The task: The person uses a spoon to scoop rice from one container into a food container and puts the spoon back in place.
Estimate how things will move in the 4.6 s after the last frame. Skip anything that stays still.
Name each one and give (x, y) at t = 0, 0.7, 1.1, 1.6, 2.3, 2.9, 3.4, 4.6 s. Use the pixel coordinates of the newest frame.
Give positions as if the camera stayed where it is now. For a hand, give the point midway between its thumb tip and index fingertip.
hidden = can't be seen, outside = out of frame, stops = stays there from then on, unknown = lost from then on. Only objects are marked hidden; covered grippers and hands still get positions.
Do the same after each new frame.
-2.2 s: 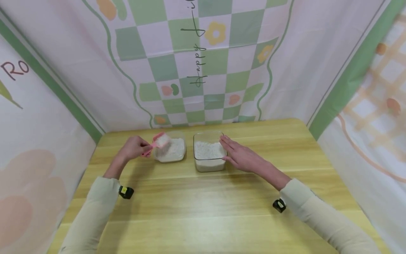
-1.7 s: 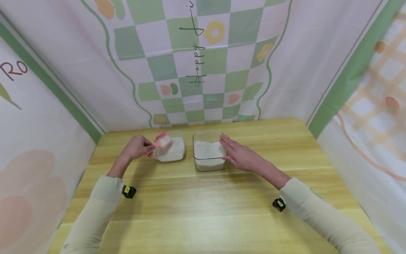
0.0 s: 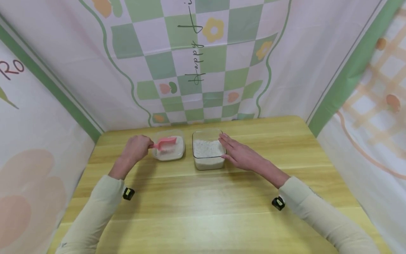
pink plastic scoop: (164, 143) (170, 136) (187, 132) (201, 135) (213, 144) (209, 147) stops
left hand: (159, 147) (165, 141) (182, 139) (194, 137) (217, 143) (213, 142) (212, 143) (204, 153)

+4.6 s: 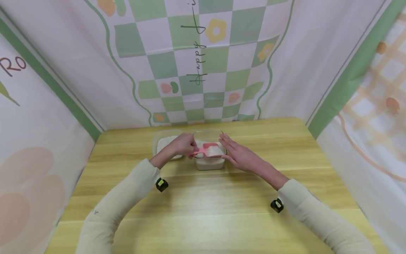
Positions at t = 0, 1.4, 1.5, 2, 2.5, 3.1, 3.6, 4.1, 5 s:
pink plastic scoop: (207, 149) (193, 142) (190, 141) (171, 140) (158, 141) (154, 142) (153, 141) (154, 140) (156, 138)
left hand: (204, 153) (189, 150) (186, 150) (170, 149) (158, 150) (155, 151) (154, 151) (154, 150) (153, 153)

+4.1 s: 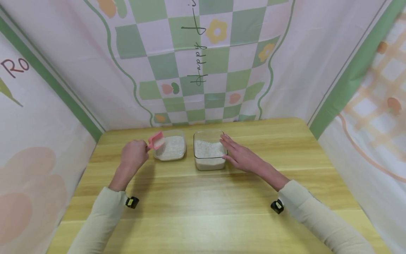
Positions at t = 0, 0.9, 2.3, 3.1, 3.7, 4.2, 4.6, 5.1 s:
pink plastic scoop: (155, 141) (157, 139) (195, 134) (204, 144) (211, 152) (210, 151) (209, 150) (207, 149)
left hand: (155, 151) (154, 154) (189, 141) (214, 146) (214, 148) (213, 150) (209, 150) (206, 151)

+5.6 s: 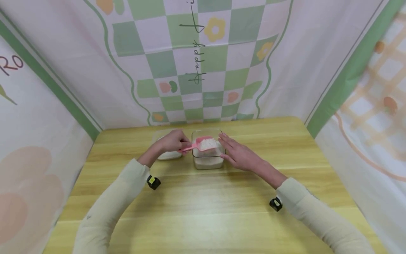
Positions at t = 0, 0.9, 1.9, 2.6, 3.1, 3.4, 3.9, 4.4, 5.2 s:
pink plastic scoop: (202, 145) (187, 141) (161, 145) (156, 145) (155, 143) (154, 141) (155, 138) (163, 140) (183, 137)
left hand: (198, 149) (183, 149) (158, 153) (154, 152) (154, 148) (153, 148) (153, 148) (163, 150) (182, 147)

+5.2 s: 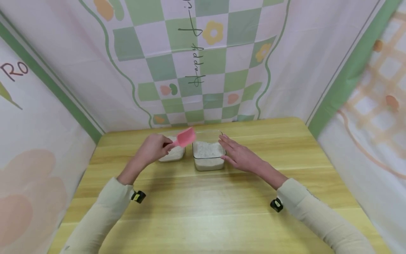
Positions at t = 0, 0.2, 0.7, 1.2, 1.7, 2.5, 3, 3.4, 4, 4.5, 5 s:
pink plastic scoop: (183, 139) (190, 137) (202, 139) (213, 145) (211, 149) (209, 150) (208, 151) (207, 150) (206, 150) (206, 149) (200, 145)
left hand: (182, 148) (188, 146) (201, 141) (219, 143) (218, 142) (212, 147) (208, 149) (205, 150) (205, 152) (202, 154) (198, 152)

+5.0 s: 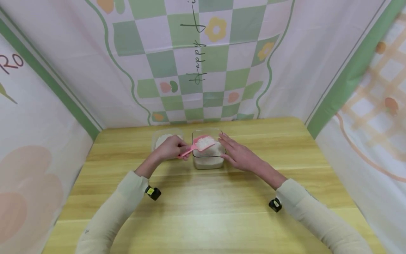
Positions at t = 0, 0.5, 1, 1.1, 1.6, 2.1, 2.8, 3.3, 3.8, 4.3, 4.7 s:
pink plastic scoop: (200, 144) (188, 139) (171, 137) (168, 137) (160, 138) (161, 139) (163, 139) (164, 141) stops
left hand: (199, 151) (185, 149) (170, 146) (167, 146) (161, 147) (163, 148) (165, 147) (164, 148) stops

